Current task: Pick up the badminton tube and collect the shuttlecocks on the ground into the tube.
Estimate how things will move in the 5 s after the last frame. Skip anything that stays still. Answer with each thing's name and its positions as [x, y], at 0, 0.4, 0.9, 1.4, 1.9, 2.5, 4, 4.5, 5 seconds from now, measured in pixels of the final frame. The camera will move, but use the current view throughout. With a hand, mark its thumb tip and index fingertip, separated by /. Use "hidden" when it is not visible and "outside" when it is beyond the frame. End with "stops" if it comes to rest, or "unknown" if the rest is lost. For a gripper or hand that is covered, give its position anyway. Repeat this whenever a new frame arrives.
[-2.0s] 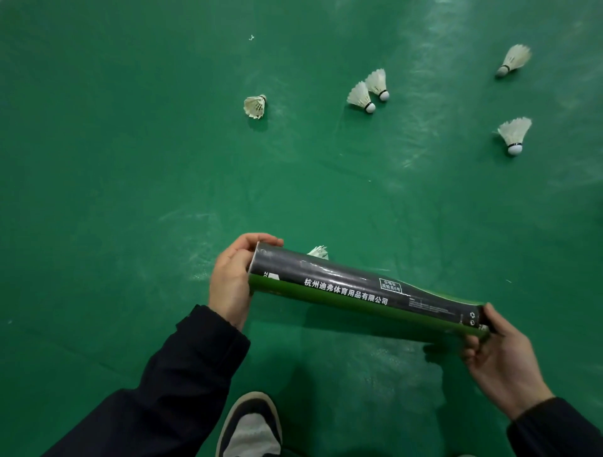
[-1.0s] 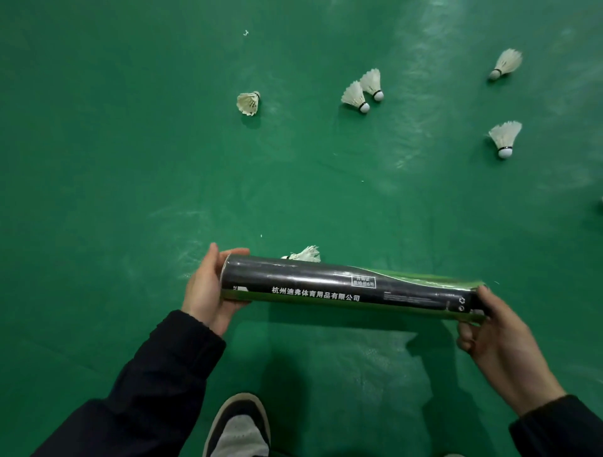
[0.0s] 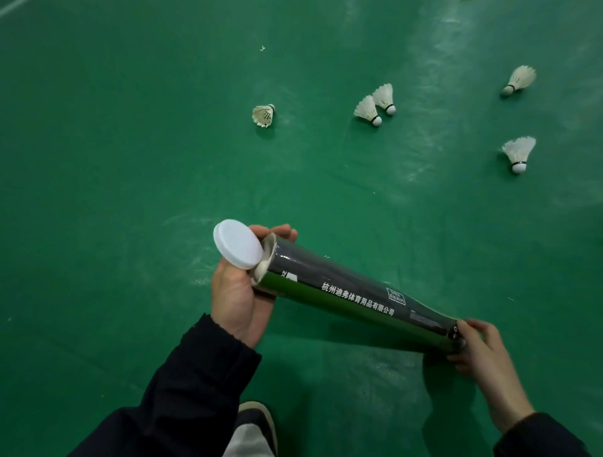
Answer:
green and black shuttlecock tube: [360, 297] [372, 295] [336, 307] [305, 298] [367, 306] [393, 289] [384, 308] [384, 305] [397, 314]
white round tube lid: [237, 244] [253, 238] [205, 285] [187, 296] [237, 261] [270, 275] [274, 310] [269, 313] [278, 322]
left hand: [264, 235]/[272, 232] [287, 227]/[278, 229] [238, 276]/[246, 269] [215, 289]/[216, 283] [243, 265]/[255, 271] [260, 269]/[277, 273] [273, 272]/[275, 280] [264, 278]/[264, 284] [284, 293]/[279, 282]
right hand: [458, 320]/[455, 320] [387, 339]/[401, 276] [453, 320]/[439, 318] [433, 288]/[412, 267] [475, 312]/[458, 309] [511, 323]/[491, 313] [493, 322]/[487, 320] [493, 320]/[489, 321] [500, 331]/[499, 333]

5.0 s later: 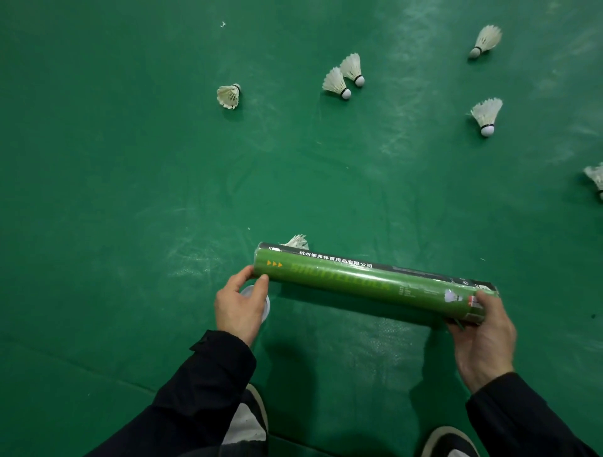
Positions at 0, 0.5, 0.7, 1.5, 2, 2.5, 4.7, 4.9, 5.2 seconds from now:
green and black shuttlecock tube: [375, 284] [378, 284] [366, 292] [358, 287] [369, 294] [373, 290] [574, 330] [565, 363] [528, 348]
white round tube lid: [259, 303] [229, 256] [245, 274] [241, 257] [252, 256] [266, 255] [583, 287] [581, 305] [566, 286]
left hand: [262, 275]/[257, 265] [215, 214]/[228, 244] [249, 228]/[251, 237] [237, 222]/[264, 240] [246, 240]/[275, 246] [269, 225]/[285, 218] [582, 263]/outside [589, 266]/outside [586, 229]/[591, 231]
right hand: [472, 290]/[472, 292] [480, 293]/[471, 292] [473, 293]/[463, 289] [461, 300]/[458, 287] [474, 301]/[472, 285] [470, 309]/[466, 297] unknown

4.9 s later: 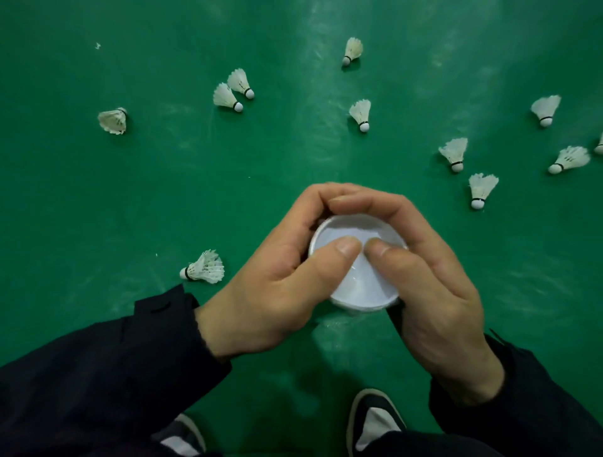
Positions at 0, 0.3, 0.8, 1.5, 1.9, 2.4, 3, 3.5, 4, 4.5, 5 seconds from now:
green and black shuttlecock tube: [352, 309] [330, 304] [331, 311] [335, 291] [186, 259] [89, 334] [80, 363] [133, 328] [165, 287] [234, 280] [239, 276]
white round tube lid: [358, 262] [347, 251] [355, 249] [345, 250] outside outside hidden hidden [9, 316] [61, 297] [72, 266]
white feather shuttlecock: [204, 269] [204, 269] [204, 269] [204, 269] [204, 269] [204, 269] [186, 255] [211, 268] hidden hidden hidden
left hand: [351, 233]/[369, 201] [340, 206]/[361, 205] [340, 206]/[368, 217] [391, 297]/[366, 191] outside/[3, 188] outside outside outside/[22, 350] [18, 301]/[51, 295] [84, 290]/[75, 287] [51, 280]/[80, 255]
right hand: [370, 245]/[341, 211] [356, 234]/[326, 196] [369, 219]/[333, 190] [432, 218]/[363, 194] [313, 257]/[301, 235] [204, 251]/[204, 253] [190, 259]/[192, 262] [210, 297]/[215, 301] [254, 274]/[250, 268] [329, 265]/[318, 263] [349, 278]/[320, 274]

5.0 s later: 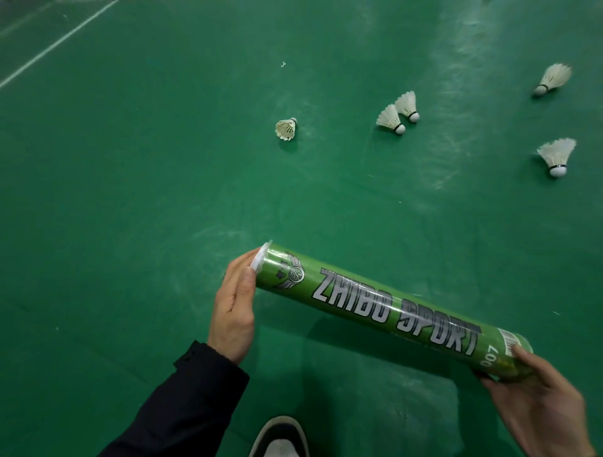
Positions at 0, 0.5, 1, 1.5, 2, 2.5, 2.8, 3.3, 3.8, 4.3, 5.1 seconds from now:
green and black shuttlecock tube: [391, 312] [370, 309] [430, 388] [378, 325] [315, 298] [334, 301] [345, 304] [366, 311] [370, 324] [366, 317] [338, 306]
white round tube lid: [261, 257] [256, 258] [338, 288] [507, 229] [500, 290] [473, 307] [489, 305] [517, 319] [524, 326] [505, 299] [523, 307]
left hand: [249, 266]/[265, 248] [282, 263]/[273, 247] [359, 306]/[359, 268] [270, 259]/[275, 261] [221, 277]/[234, 283] [229, 284]/[239, 291] [240, 290]/[250, 297] [259, 294]/[268, 306] [271, 302]/[273, 315] [270, 304]/[269, 315] [257, 304]/[258, 313]
right hand: [515, 357]/[471, 337] [468, 336]/[480, 336] [326, 297]/[327, 280] [535, 230]/[528, 238] [511, 312]/[512, 311] [477, 322]/[470, 325] [491, 325]/[482, 298] [514, 329]/[511, 306] [509, 321]/[508, 308] [525, 320]/[503, 299] [557, 308]/[537, 314]

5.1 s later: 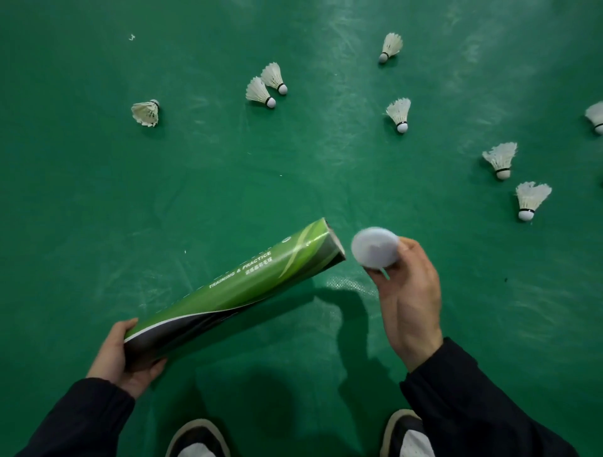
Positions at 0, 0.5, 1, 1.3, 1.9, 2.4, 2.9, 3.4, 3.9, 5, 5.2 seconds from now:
green and black shuttlecock tube: [237, 292] [228, 310] [230, 308] [229, 305] [281, 284] [285, 285] [268, 280] [252, 302] [253, 314] [244, 292] [285, 274]
white round tube lid: [375, 248] [359, 326] [364, 346] [363, 345] [388, 317] [384, 320] [376, 312] [391, 260] [342, 274] [355, 250] [443, 261]
left hand: [141, 316]/[144, 327] [123, 322]/[134, 331] [119, 304]/[147, 306] [117, 297]/[142, 303] [142, 291]/[140, 276] [154, 292]/[148, 285] [132, 270]/[141, 277] [121, 299]/[138, 316] [123, 306]/[136, 321] [129, 310]/[147, 321] [180, 273]/[191, 288]
right hand: [398, 242]/[385, 250] [318, 306]/[323, 302] [327, 317]/[314, 309] [323, 309]/[318, 314] [379, 267]/[364, 272] [378, 270]/[367, 270] [371, 261]/[362, 267] [385, 229]/[397, 227] [355, 264]/[357, 256] [364, 259]/[362, 252] [420, 267]/[436, 243]

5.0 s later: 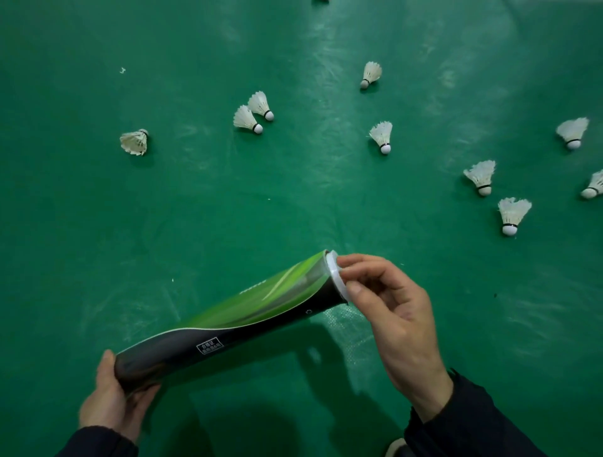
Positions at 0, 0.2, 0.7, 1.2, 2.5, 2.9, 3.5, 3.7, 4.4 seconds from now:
green and black shuttlecock tube: [230, 322] [274, 299] [309, 290] [342, 282] [301, 284] [297, 285] [316, 282] [336, 280] [349, 294]
white round tube lid: [337, 276] [424, 284] [522, 287] hidden [460, 348] [449, 343] [440, 317] [454, 320] [450, 339]
white feather shuttlecock: [513, 215] [513, 215] [513, 215] [513, 215] [446, 277] hidden hidden hidden hidden
left hand: [110, 346]/[130, 356] [165, 304]/[176, 319] unknown
right hand: [347, 285]/[344, 279] [403, 290]/[416, 266] [542, 255]/[535, 248] [505, 225]/[516, 205] [438, 293]/[412, 285] [433, 285]/[416, 303] [434, 273]/[420, 277] [445, 288]/[437, 289] [446, 302]/[431, 308]

